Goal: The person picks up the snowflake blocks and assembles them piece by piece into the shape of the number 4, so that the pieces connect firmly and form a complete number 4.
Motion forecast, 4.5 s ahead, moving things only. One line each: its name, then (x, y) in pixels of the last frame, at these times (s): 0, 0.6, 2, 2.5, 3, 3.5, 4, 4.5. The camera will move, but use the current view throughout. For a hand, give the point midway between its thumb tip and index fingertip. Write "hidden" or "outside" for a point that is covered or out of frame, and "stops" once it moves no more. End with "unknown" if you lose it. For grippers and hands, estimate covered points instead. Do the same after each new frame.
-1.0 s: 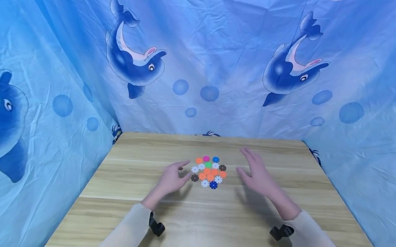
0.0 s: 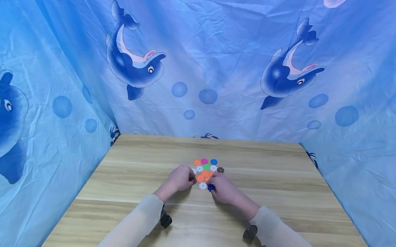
brown snowflake block: (193, 180) (193, 182) (206, 160) (207, 162) stops
dark blue snowflake block: (211, 187) (212, 187) (215, 160) (211, 162) (211, 163) stops
left hand: (190, 184) (189, 184) (203, 161) (204, 162) stops
right hand: (206, 190) (208, 190) (215, 163) (211, 166) (210, 167) stops

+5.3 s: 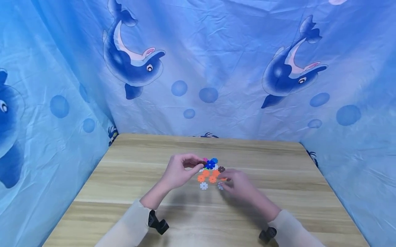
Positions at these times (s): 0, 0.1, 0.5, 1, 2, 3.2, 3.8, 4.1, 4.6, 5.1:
white snowflake block: (221, 186) (221, 186) (223, 188) (225, 186) (225, 163) (221, 165) (219, 161) (219, 161) (221, 163) (221, 164)
right hand: (215, 184) (214, 188) (214, 191) (220, 190) (222, 164) (219, 167) (223, 161) (226, 162) (222, 172) (223, 174)

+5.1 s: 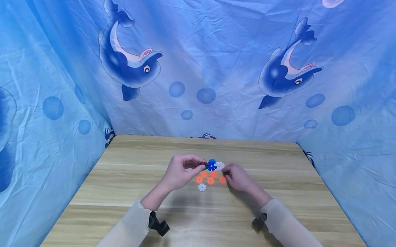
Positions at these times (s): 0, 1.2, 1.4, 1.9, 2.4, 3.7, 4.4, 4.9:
brown snowflake block: (225, 172) (231, 162) (229, 161) (226, 161) (225, 163) (227, 163) (224, 159) (225, 160)
right hand: (221, 175) (227, 164) (226, 162) (225, 166) (224, 169) (222, 168) (221, 169) (215, 185)

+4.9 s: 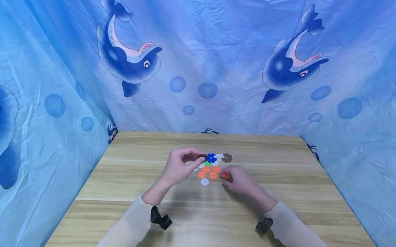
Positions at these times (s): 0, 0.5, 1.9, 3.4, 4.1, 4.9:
orange snowflake block: (225, 176) (227, 179) (237, 156) (234, 158) (233, 157) (230, 158)
left hand: (202, 160) (202, 161) (201, 161) (201, 161) (201, 161) (209, 162)
right hand: (217, 180) (220, 182) (235, 157) (235, 159) (234, 159) (230, 160)

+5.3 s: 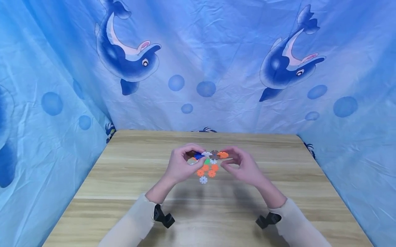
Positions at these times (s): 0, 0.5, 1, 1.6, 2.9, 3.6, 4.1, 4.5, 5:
dark blue snowflake block: (199, 156) (191, 154) (193, 152) (191, 152) (195, 155) (196, 155) (196, 155) (195, 154) (198, 153)
white snowflake block: (207, 154) (200, 153) (201, 151) (200, 151) (203, 153) (204, 154) stops
orange snowflake block: (212, 174) (212, 174) (216, 177) (221, 172) (226, 153) stops
right hand: (218, 160) (208, 177) (212, 178) (215, 176) (224, 153) stops

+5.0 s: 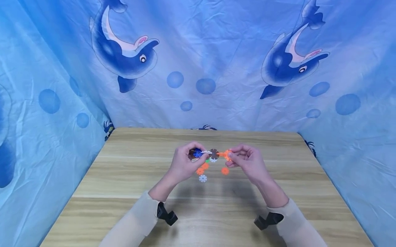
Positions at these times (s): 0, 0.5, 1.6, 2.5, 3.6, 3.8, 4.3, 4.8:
dark blue snowflake block: (198, 153) (197, 154) (194, 154) (202, 161) (192, 159) (191, 158) (192, 158) (195, 159)
white snowflake block: (206, 152) (206, 153) (203, 153) hidden hidden (197, 154) (199, 154) (202, 156)
brown snowflake block: (214, 154) (214, 154) (211, 155) (215, 161) (204, 152) (204, 152) (206, 152) (210, 155)
orange snowflake block: (222, 154) (221, 154) (219, 155) (222, 157) (212, 149) (212, 148) (213, 148) (216, 152)
orange snowflake block: (228, 155) (229, 154) (225, 155) (229, 156) (219, 148) (220, 147) (221, 146) (224, 151)
orange snowflake block: (225, 171) (225, 171) (225, 171) (225, 171) (226, 171) (226, 171) (230, 171) (238, 151)
left hand: (204, 155) (204, 157) (202, 157) (217, 160) (201, 149) (193, 143) (196, 146) (204, 156)
right hand: (226, 155) (227, 154) (223, 156) (226, 155) (219, 174) (221, 173) (227, 172) (235, 151)

